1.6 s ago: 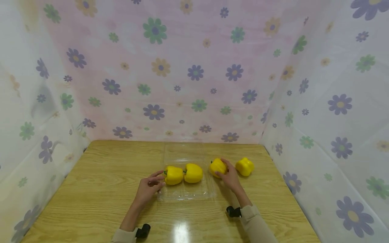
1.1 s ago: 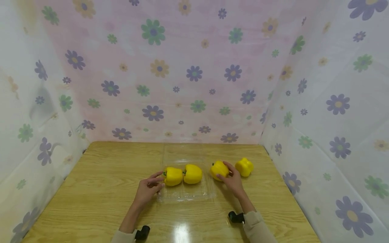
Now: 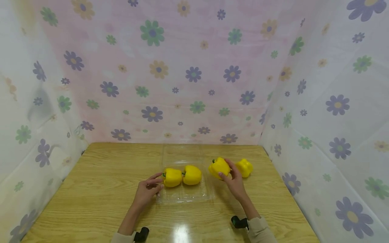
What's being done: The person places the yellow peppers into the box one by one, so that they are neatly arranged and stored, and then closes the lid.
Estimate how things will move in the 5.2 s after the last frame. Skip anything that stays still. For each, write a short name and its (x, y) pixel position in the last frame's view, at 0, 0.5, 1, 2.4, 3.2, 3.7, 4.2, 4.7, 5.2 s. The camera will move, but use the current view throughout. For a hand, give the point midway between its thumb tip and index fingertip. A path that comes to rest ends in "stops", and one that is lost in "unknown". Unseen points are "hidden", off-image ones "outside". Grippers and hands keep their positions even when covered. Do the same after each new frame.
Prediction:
yellow bell pepper: (219, 168) (218, 170) (216, 170) (202, 178) (185, 183) (177, 187) stops
right hand: (226, 166) (224, 168) (222, 169) (207, 177) (188, 182) (180, 184) stops

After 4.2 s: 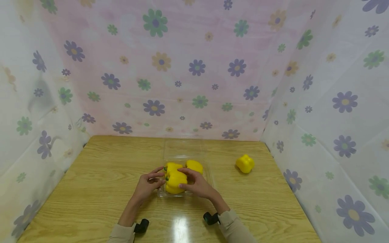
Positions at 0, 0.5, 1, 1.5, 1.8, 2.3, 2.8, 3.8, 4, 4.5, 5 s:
right hand: (180, 178) (180, 178) (180, 181) (179, 183) (179, 183) (178, 184) (177, 185) (179, 183) (183, 180) (200, 177) (218, 173)

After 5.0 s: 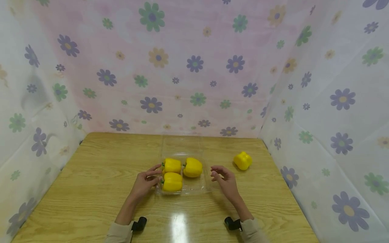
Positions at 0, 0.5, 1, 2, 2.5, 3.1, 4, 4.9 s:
yellow bell pepper: (243, 161) (243, 161) (242, 161) (234, 160) (230, 159) (224, 160) (207, 175) (197, 180)
right hand: (216, 171) (236, 161) (244, 156) (238, 156) (235, 157) (229, 159) (212, 172) (202, 179)

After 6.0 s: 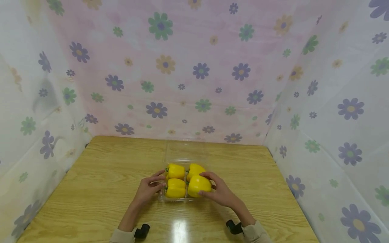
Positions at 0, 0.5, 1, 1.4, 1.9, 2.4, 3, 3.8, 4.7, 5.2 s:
right hand: (203, 184) (202, 184) (201, 186) (201, 186) (200, 189) (202, 190) (200, 189) (200, 189) (201, 184) (213, 173)

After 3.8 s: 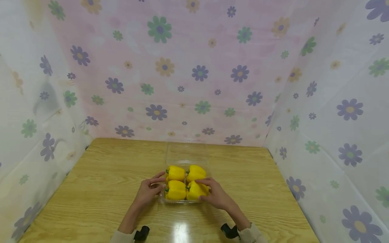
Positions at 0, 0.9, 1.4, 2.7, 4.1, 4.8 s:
right hand: (199, 190) (201, 186) (213, 175) (213, 158) (215, 144) (215, 143)

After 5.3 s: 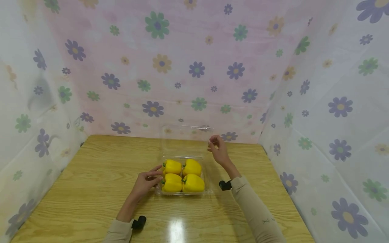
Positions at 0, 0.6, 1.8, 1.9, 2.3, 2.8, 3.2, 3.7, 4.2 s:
left hand: (165, 177) (165, 176) (156, 169) (156, 170) (158, 176) (159, 180) stops
right hand: (213, 142) (215, 148) (215, 168) (215, 171) (214, 179) (213, 184) stops

